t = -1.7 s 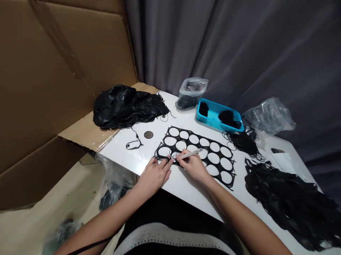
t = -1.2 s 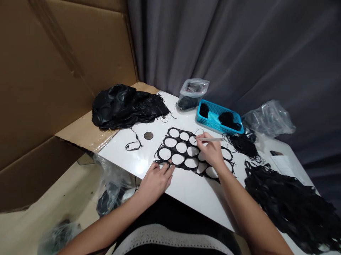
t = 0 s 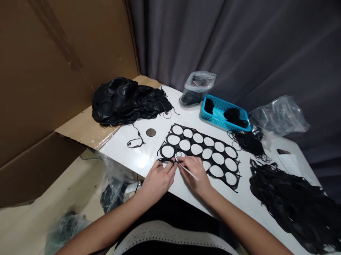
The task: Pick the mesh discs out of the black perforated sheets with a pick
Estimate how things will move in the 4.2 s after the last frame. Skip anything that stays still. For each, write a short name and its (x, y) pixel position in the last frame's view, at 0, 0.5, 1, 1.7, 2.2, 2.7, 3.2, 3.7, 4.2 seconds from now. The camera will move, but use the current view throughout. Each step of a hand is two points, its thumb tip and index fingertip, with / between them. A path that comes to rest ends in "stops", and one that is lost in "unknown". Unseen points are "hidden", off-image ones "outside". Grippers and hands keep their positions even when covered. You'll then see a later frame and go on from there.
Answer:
white pick tool: (188, 171) (223, 134) (183, 153) (207, 132) (251, 134) (267, 142) (253, 155) (252, 158) (247, 155)
bunch of thin black rings: (166, 161) (166, 162) (154, 159) (154, 159) (195, 133) (221, 134) (217, 95) (237, 104) (235, 106)
left hand: (173, 172)/(178, 163) (171, 172)/(179, 164) (164, 169)/(167, 161) (161, 169)/(166, 162) (208, 144)/(202, 121) (234, 138)/(231, 125) (211, 97)/(222, 93) (242, 104)/(239, 102) (247, 104)/(246, 100)
right hand: (181, 168)/(178, 169) (207, 133)/(208, 136) (171, 157)/(174, 161) (195, 131)/(193, 133) (228, 152)/(231, 151) (244, 143)/(241, 146) (238, 151)/(239, 156) (238, 152)/(240, 155) (234, 153)/(237, 156)

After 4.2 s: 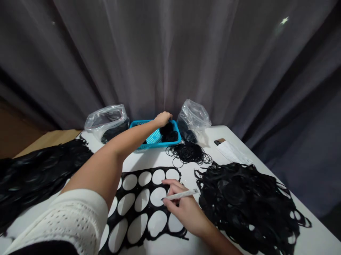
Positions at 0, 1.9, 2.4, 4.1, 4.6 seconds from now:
white pick tool: (181, 195) (240, 198) outside (116, 200) (271, 236)
black sheet with mesh discs: hidden outside (67, 233) (2, 242) (120, 192)
left hand: (174, 122)/(173, 118) outside unknown
right hand: (167, 200)/(171, 205) (221, 185)/(209, 178) unknown

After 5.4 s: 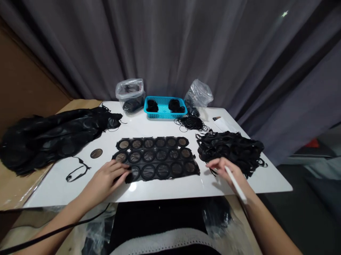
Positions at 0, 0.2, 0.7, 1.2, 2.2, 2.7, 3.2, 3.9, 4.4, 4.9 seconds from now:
white pick tool: (235, 184) (232, 162) (213, 163) (207, 163) (208, 162) (206, 168) (199, 146) (190, 162) (195, 136) (193, 136)
left hand: (129, 175)/(133, 174) (169, 174)/(175, 168) (183, 187)/(191, 175) (183, 187)/(192, 175) (183, 187)/(192, 175) (183, 188)/(192, 175) (183, 174)/(184, 158) (181, 174)/(185, 158) (183, 164)/(182, 148) (182, 163)/(181, 148)
right hand: (216, 167)/(221, 171) (216, 148)/(204, 152) (196, 163)/(199, 166) (194, 167)/(198, 171) (194, 167)/(199, 171) (200, 162)/(197, 161) (188, 150)/(191, 153) (187, 154)/(185, 157) (187, 137)/(186, 140) (183, 140)/(185, 143)

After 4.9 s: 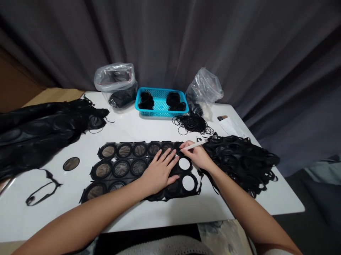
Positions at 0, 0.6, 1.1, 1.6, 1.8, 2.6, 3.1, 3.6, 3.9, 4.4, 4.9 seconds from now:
white pick tool: (194, 145) (208, 137) (181, 146) (180, 145) (179, 146) (165, 147) (164, 147) (170, 143) (164, 141) (149, 148) (144, 160)
left hand: (179, 177)/(179, 158) (179, 177)/(180, 159) (164, 172)/(165, 156) (164, 172)/(165, 157) (164, 172)/(165, 157) (151, 177)/(152, 160) (152, 177)/(153, 160) (151, 177)/(153, 160) (143, 176)/(141, 158) (138, 178)/(139, 162) (138, 178)/(139, 162)
right hand: (182, 149)/(184, 152) (199, 138)/(196, 140) (169, 150)/(169, 153) (168, 151)/(169, 153) (167, 152)/(169, 155) (153, 152)/(155, 155) (153, 153)/(154, 155) (164, 143)/(164, 147) (156, 142)/(157, 145) (137, 155)/(140, 157) (141, 153)/(140, 157)

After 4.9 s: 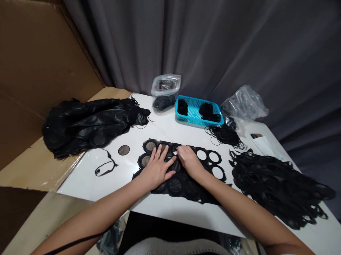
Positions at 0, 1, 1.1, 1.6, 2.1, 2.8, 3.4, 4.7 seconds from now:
white pick tool: (182, 157) (174, 145) (174, 145) (197, 130) (160, 142) (156, 150) (164, 138) hidden
dark mesh disc: (163, 147) (163, 147) (163, 147) (181, 135) hidden hidden hidden hidden
left hand: (174, 172)/(176, 157) (162, 170)/(162, 156) (162, 170)/(162, 156) (161, 170)/(161, 156) (152, 168)/(149, 155) (151, 167)/(150, 154) (150, 150)/(148, 151) (150, 144)/(146, 146)
right hand: (181, 150)/(178, 153) (164, 150)/(165, 152) (163, 150)/(165, 153) (180, 132)/(180, 136) (150, 148)/(150, 150) (149, 150)/(148, 153) (153, 142)/(156, 147) unknown

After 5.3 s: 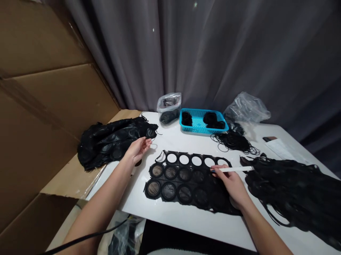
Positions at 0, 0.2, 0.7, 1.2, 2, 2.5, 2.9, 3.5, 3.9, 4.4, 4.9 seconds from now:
white pick tool: (234, 169) (241, 177) (232, 180) (230, 191) (211, 127) (188, 118) (198, 148) (212, 178) (206, 202) (293, 180) (298, 203)
thin black ring: (152, 145) (174, 158) (191, 171) (192, 170) (192, 137) (183, 122) hidden hidden hidden hidden hidden
thin black ring: hidden hidden hidden hidden (158, 159) (154, 164) (167, 161) (178, 170) (181, 172) (157, 173) (196, 116)
left hand: (150, 138)/(150, 140) (175, 154)/(172, 157) (193, 170)/(191, 173) (195, 170)/(190, 174) (160, 162)/(156, 167) (156, 161)/(155, 166) (168, 160)/(167, 164) (177, 169)/(176, 174) (179, 173)/(180, 180) (157, 171)/(153, 176) (201, 114)/(201, 116)
right hand: (215, 167)/(212, 168) (210, 168)/(210, 175) (198, 173)/(199, 180) (200, 176)/(197, 180) (198, 131)/(201, 134) (184, 121)/(185, 123) (177, 151)/(177, 156) (184, 172)/(183, 176) (186, 180)/(180, 181) (268, 171)/(267, 174) (274, 179)/(270, 181)

